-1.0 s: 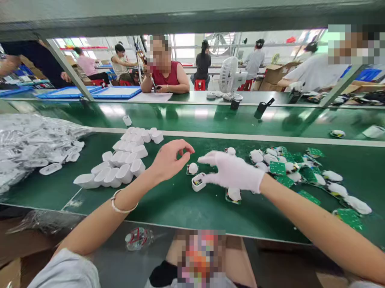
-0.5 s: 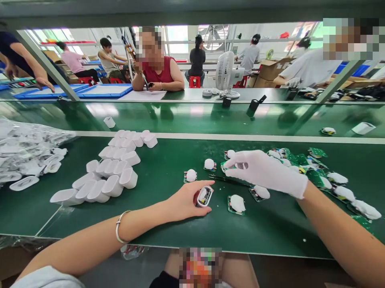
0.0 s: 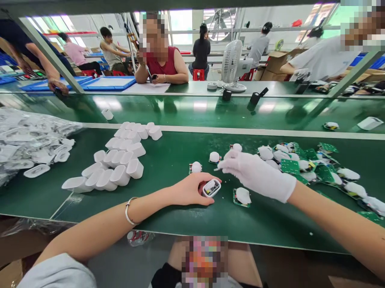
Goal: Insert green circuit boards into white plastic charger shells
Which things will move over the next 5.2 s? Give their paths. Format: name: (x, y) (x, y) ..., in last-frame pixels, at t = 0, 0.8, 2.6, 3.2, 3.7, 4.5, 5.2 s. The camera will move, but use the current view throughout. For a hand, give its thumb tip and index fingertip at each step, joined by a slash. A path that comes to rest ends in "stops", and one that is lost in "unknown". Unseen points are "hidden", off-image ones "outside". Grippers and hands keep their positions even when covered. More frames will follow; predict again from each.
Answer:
white charger shell with circuit board inside: (211, 189) (212, 184) (212, 186) (212, 186) (212, 186) (212, 186) (220, 179)
black tweezers: (221, 169) (220, 173) (229, 164) (231, 161) (233, 159) (235, 158) (230, 167)
black smartphone: (203, 260) (203, 260) (201, 252) (199, 257) (199, 256) (218, 257) (208, 253)
left hand: (214, 203)/(221, 184) (219, 202)/(217, 185) (211, 256)/(205, 233) (193, 274)/(187, 242) (202, 279)/(190, 235) (219, 254)/(233, 246) (222, 187)/(224, 179)
right hand: (228, 167)/(222, 169) (225, 170)/(219, 173) (230, 164)/(223, 165) (234, 162)/(227, 160) (234, 160)/(229, 157) (240, 158)/(231, 157) (239, 166)/(222, 172)

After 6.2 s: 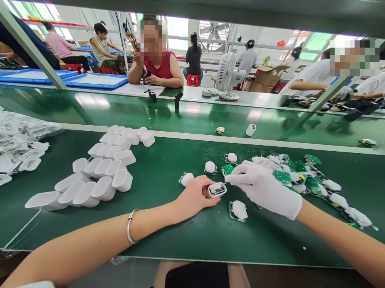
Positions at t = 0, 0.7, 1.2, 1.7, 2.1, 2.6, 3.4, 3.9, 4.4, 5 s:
black tweezers: (232, 178) (232, 181) (234, 187) (238, 185) (230, 178) (226, 147) (228, 166) (229, 180) (227, 182) (226, 179)
right hand: (238, 178)/(225, 185) (235, 180)/(225, 187) (253, 190)/(239, 195) (245, 191)/(230, 186) (233, 177)/(223, 181) (219, 150)/(217, 142) (223, 154)/(220, 144) (236, 182)/(222, 173) (238, 185)/(221, 183) (240, 181)/(224, 180)

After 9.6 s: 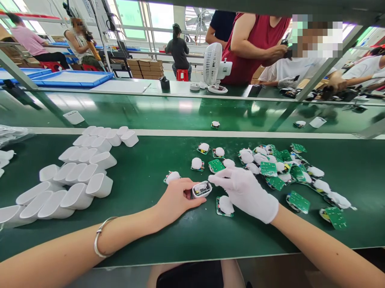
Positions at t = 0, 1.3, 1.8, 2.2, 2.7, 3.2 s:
black tweezers: (215, 179) (215, 179) (221, 179) (227, 190) stops
black smartphone: (189, 274) (189, 274) (189, 274) outside (179, 285) (174, 286)
left hand: (205, 199)/(202, 196) (205, 200)/(204, 196) (202, 231)/(205, 218) outside/(178, 274) outside/(169, 279) outside/(170, 283)
right hand: (231, 180)/(210, 180) (227, 180)/(208, 182) (228, 178)/(219, 177) (226, 167)/(219, 161) (229, 161)/(221, 159) (228, 162)/(223, 158)

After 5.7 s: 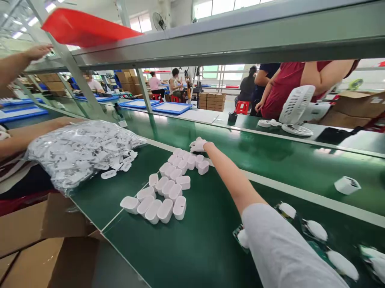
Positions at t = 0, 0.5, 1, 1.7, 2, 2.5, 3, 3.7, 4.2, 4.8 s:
right hand: (193, 147)/(194, 145) (253, 182)/(266, 180) unknown

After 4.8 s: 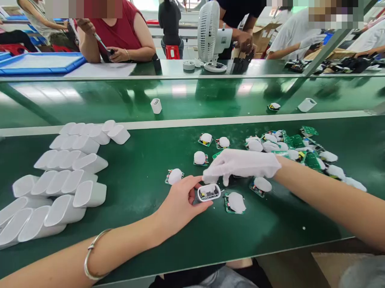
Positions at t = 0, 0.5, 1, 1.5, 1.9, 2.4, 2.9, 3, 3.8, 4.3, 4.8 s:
white charger shell with circuit board inside: (208, 193) (210, 194) (210, 193) (210, 193) (210, 194) (209, 193) (209, 193) (208, 194) (233, 125) (217, 107) hidden
black tweezers: (232, 177) (231, 184) (224, 181) (221, 181) (225, 186) (220, 181) (227, 181) stops
empty white charger shell: (119, 134) (119, 134) (119, 134) (119, 134) (119, 134) (119, 134) (119, 134) (119, 134) (119, 134) (118, 131) (144, 141)
left hand: (208, 202)/(208, 184) (209, 202)/(211, 190) (209, 203)/(212, 192) (209, 202)/(212, 193) (209, 202)/(212, 192) (209, 201)/(212, 193) (206, 204)/(210, 188) (197, 207)/(206, 176) (142, 155)/(131, 136) (116, 150)/(110, 130) (141, 147)/(142, 144)
right hand: (206, 180)/(204, 186) (240, 178)/(230, 179) (241, 180)/(222, 181) (237, 180)/(217, 182) (238, 184)/(217, 185) (237, 185)/(215, 182) (229, 181)/(222, 180) (217, 197)/(208, 188) (234, 123)/(229, 124) (213, 103)/(219, 103) (184, 114)/(187, 111)

